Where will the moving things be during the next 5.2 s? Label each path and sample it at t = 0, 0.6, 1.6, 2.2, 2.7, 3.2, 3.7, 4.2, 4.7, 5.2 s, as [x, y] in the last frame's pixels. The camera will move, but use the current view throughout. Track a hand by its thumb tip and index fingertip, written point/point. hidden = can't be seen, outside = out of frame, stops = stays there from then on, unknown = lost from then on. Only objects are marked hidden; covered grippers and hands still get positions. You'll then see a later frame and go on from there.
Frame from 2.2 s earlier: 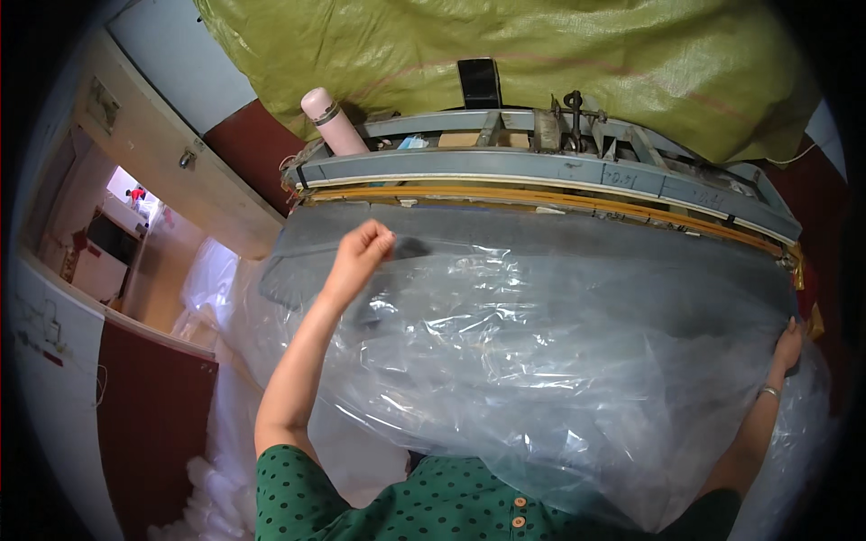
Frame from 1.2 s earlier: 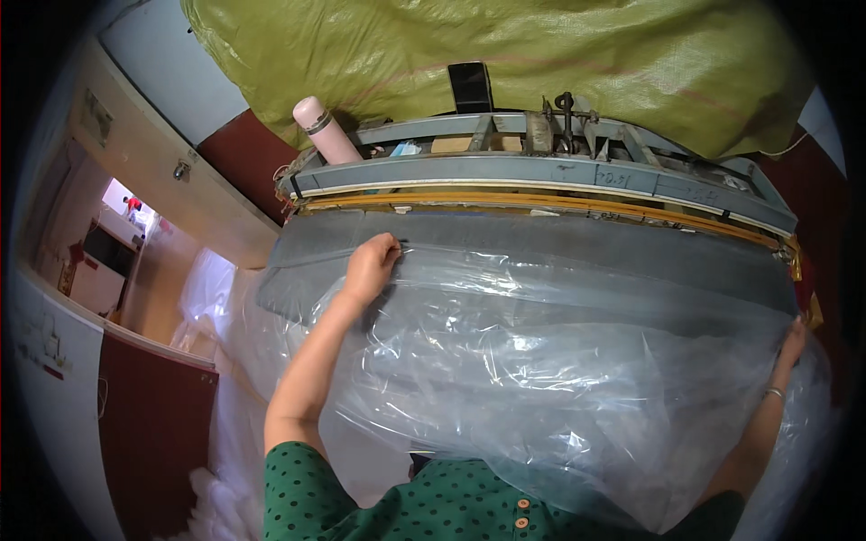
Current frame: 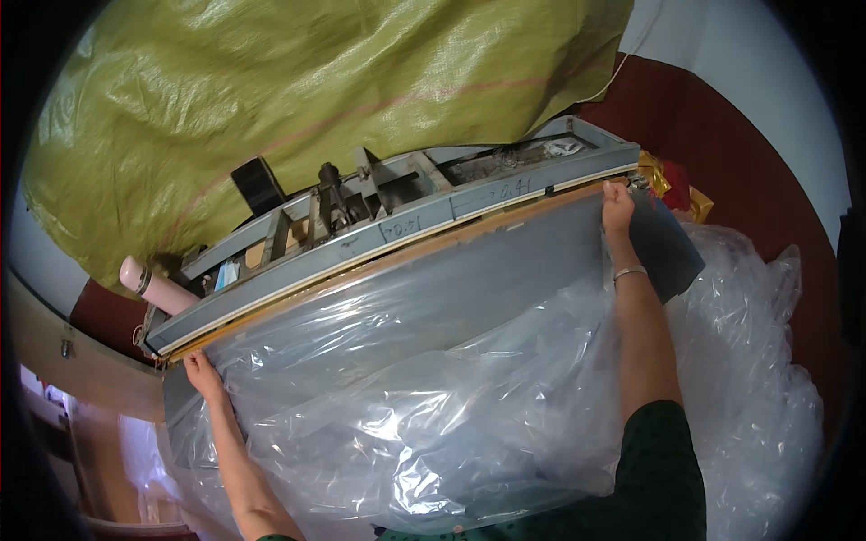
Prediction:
clear plastic sheeting: [433, 385] [426, 383] [356, 457] [422, 440] [485, 442] [423, 465] [501, 403] [514, 407] [507, 406] [503, 419]
left hand: [196, 349]/[201, 355] [194, 349]/[193, 351] [194, 436]/[189, 435] [322, 512]/[321, 507] [356, 508]/[349, 506] [194, 507]/[196, 509] [199, 392]/[184, 385] [462, 500]/[461, 477] [478, 499]/[482, 488] [401, 493]/[394, 463]
right hand: [604, 183]/[606, 190] [614, 183]/[617, 184] [337, 319]/[323, 292] [550, 248]/[555, 248] [751, 271]/[755, 278] [668, 226]/[670, 226] [689, 241]/[692, 241] [669, 239]/[674, 237] [663, 235]/[668, 234] [655, 232]/[660, 231]

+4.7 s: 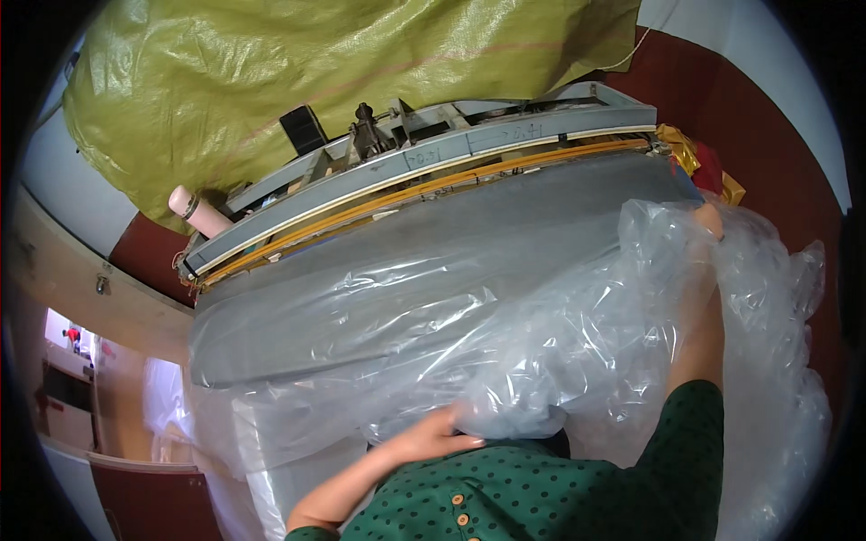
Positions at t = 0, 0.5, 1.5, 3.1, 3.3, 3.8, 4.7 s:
clear plastic sheeting: [514, 345] [507, 354] [423, 366] [454, 317] [454, 318] [447, 291] [438, 298]
left hand: [468, 428]/[475, 419] [391, 396]/[392, 368] [173, 372]/[182, 370] [235, 279]/[239, 283] [213, 284]/[219, 289] [223, 273]/[225, 280] [219, 279]/[218, 279]
right hand: [686, 205]/[692, 206] [678, 201]/[684, 203] [687, 210]/[693, 213] [713, 180]/[714, 185] [687, 167]/[690, 172] [637, 145]/[639, 152] [639, 150]/[642, 151]

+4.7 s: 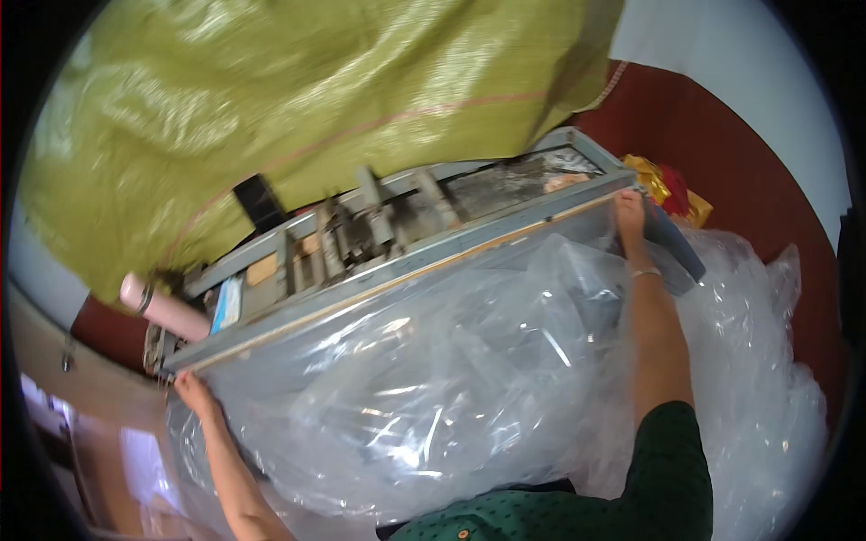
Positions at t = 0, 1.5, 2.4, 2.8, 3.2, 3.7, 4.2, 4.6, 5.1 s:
clear plastic sheeting: [433, 385] [430, 414] [467, 431] [460, 435] [428, 428] [419, 440] [432, 430] [429, 427] [435, 402]
left hand: [189, 369]/[188, 369] [265, 479]/[247, 463] [271, 474]/[277, 467] [259, 501]/[260, 471] [226, 487]/[241, 461] [235, 488]/[237, 492] [253, 426]/[235, 408] [227, 399]/[217, 388] [171, 381]/[177, 382]
right hand: [617, 195]/[620, 195] [616, 256]/[621, 260] [651, 247]/[657, 249] [658, 241]/[660, 246] [655, 247]/[661, 253] [652, 244]/[659, 248] [653, 240]/[659, 248] [711, 239]/[706, 236] [670, 209]/[668, 213]

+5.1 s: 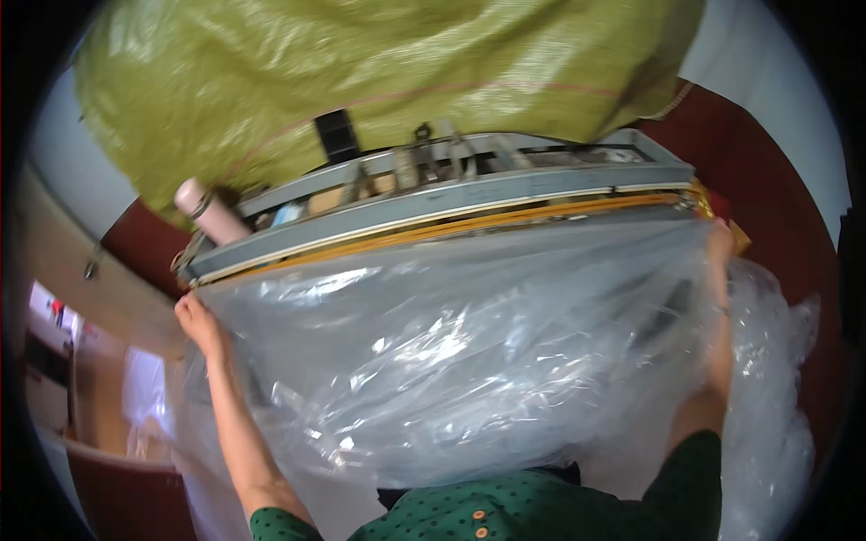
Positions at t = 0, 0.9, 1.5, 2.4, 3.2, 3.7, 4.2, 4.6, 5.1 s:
clear plastic sheeting: [467, 352] [468, 340] [487, 363] [457, 414] [425, 374] [468, 386] [548, 369] [563, 371] [532, 386]
left hand: [193, 299]/[199, 301] [199, 305]/[197, 303] [255, 314]/[253, 316] [340, 357]/[323, 365] [316, 379]/[300, 360] [281, 366]/[268, 351] [475, 405]/[492, 384] [550, 452]/[541, 447] [490, 469]/[498, 461]
right hand: [704, 221]/[701, 224] [664, 199]/[665, 199] [729, 300]/[729, 303] [412, 304]/[392, 276] [535, 224]/[530, 223] [703, 248]/[703, 251] stops

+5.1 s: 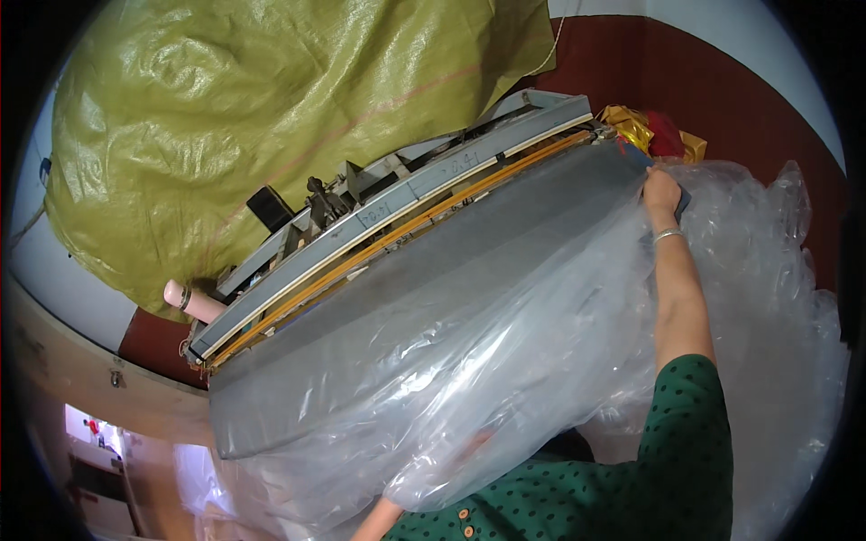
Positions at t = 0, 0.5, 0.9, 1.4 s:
clear plastic sheeting: [494, 365] [476, 376] [442, 388] [472, 384]
left hand: [465, 452]/[471, 442] [269, 453]/[265, 422] [266, 471]/[269, 459] [275, 409]/[267, 375]

